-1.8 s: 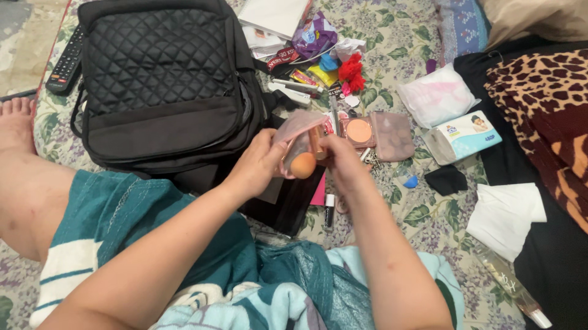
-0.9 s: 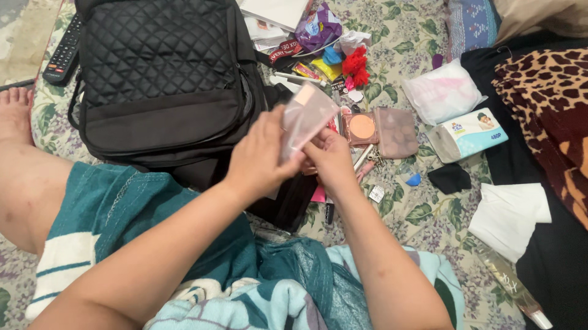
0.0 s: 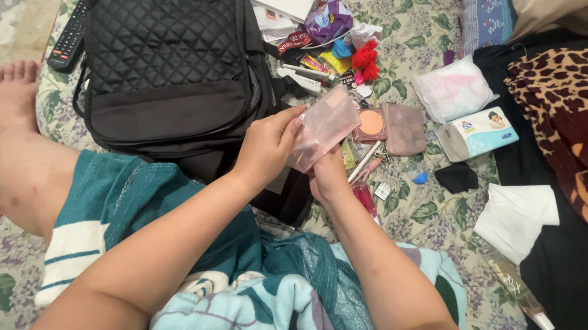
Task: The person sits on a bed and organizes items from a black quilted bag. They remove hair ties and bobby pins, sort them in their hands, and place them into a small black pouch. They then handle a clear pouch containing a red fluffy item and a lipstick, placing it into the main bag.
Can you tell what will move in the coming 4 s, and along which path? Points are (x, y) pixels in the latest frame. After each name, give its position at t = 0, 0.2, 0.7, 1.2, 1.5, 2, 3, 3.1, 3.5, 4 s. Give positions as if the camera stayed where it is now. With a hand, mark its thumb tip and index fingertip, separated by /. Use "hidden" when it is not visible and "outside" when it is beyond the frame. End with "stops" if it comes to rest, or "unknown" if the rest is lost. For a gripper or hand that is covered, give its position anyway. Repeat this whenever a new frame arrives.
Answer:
clear pink pouch: (323, 128) (324, 126) (326, 130) (319, 130) (280, 101) (281, 95) (309, 122) (301, 127) (296, 117) (296, 113)
red fluffy cloth: (365, 60) (365, 60) (365, 60) (365, 60) (365, 60) (365, 60) (273, 146) (263, 148) (263, 145) (273, 153)
brown lip gloss tube: (328, 107) (328, 104) (318, 117) (309, 128) (304, 134) (302, 159) hidden hidden hidden hidden
left hand: (297, 120)/(301, 108) (295, 117)/(299, 108) (303, 125)/(307, 114) (294, 119)/(296, 117) (250, 86)/(254, 89) (253, 87)/(262, 93) (274, 107)/(287, 93) (273, 104)/(286, 110) (263, 98)/(279, 111) (261, 99)/(277, 113)
right hand: (310, 134)/(307, 121) (311, 135)/(308, 122) (330, 127)/(322, 117) (326, 135)/(315, 128) (312, 145)/(310, 155) (342, 114)/(353, 113) (278, 158)/(269, 140) (274, 168)/(262, 152) (261, 184)/(262, 153) (264, 166)/(269, 156)

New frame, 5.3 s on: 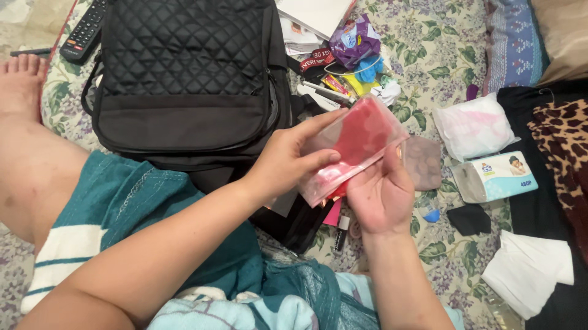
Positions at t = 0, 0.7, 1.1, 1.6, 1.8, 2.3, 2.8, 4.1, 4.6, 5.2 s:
clear pink pouch: (352, 149) (334, 148) (322, 141) (324, 147) (309, 136) (305, 156) (301, 176) (315, 151) (289, 185) (289, 185)
red fluffy cloth: (358, 142) (339, 154) (350, 141) (329, 145) (304, 180) (344, 159) (351, 87) (433, 113) stops
beige concealer tube with rose-gold cap: (349, 187) (349, 187) (349, 187) (349, 187) (349, 187) (349, 187) (349, 187) (350, 180) (345, 163) (329, 149)
left hand: (336, 158)/(342, 113) (320, 135)/(337, 128) (303, 120)/(328, 121) (302, 120)/(327, 134) (290, 122)/(306, 126) (337, 166)/(343, 127) (344, 78)/(349, 60) (319, 196)/(316, 163) (341, 189)/(340, 150) (327, 158)/(326, 144)
right hand: (391, 147)/(376, 121) (373, 150)/(362, 130) (356, 163)/(360, 142) (332, 174)/(326, 154) (315, 187)/(309, 169) (351, 153)/(351, 138) (363, 155)/(383, 133) (355, 181)/(352, 169) (347, 178)/(345, 160) (379, 137)/(383, 131)

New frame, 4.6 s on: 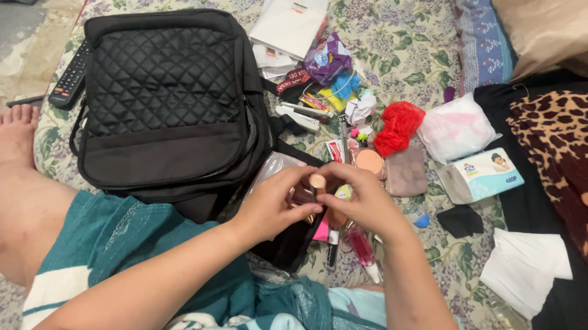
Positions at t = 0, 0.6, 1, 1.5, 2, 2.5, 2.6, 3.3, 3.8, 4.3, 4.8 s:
red fluffy cloth: (398, 127) (398, 127) (377, 151) (296, 203) (311, 219) (313, 209) (314, 207) (319, 198) (315, 160) (312, 181) (338, 201)
beige concealer tube with rose-gold cap: (317, 184) (301, 173) (296, 171) (282, 172) (277, 178) (282, 178) (287, 181) (300, 175) (296, 176) (310, 179) hidden
left hand: (316, 210)/(312, 172) (300, 182)/(298, 168) (293, 180)/(295, 162) (287, 186)/(293, 170) (281, 187)/(285, 167) (287, 190)/(292, 168) (288, 192)/(292, 170) (297, 188)/(297, 172) (311, 188)/(292, 177) (315, 218)/(316, 149) (300, 183)/(298, 160)
right hand: (322, 199)/(319, 181) (354, 153)/(358, 146) (376, 148)/(384, 136) (307, 186)/(301, 171) (313, 187)/(293, 174) (309, 188)/(301, 183) (318, 176)/(304, 182) (339, 166)/(324, 159) (330, 169)/(314, 151) (331, 165)/(308, 152) (374, 182)/(332, 173)

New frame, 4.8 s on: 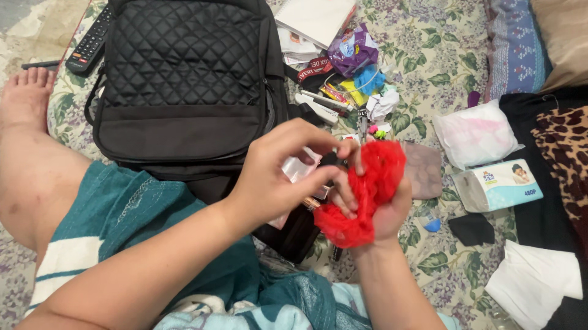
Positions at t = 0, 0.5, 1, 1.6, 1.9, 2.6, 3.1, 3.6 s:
red fluffy cloth: (365, 192) (383, 207) (394, 225) (396, 246) (393, 250) (393, 276) (360, 234) (328, 193)
left hand: (329, 170)/(330, 147) (353, 203)/(352, 192) (350, 224)/(352, 212) (340, 219)/(340, 208) (332, 214)/(339, 202) (340, 222)/(337, 193) (324, 180)/(322, 174) (311, 145)/(308, 138)
right hand: (407, 176)/(361, 164) (376, 213)/(367, 202) (371, 231)/(393, 212) (355, 233)/(402, 220) (352, 238)/(399, 223) (352, 245)/(401, 242) (329, 210)/(357, 208) (311, 188)/(324, 174)

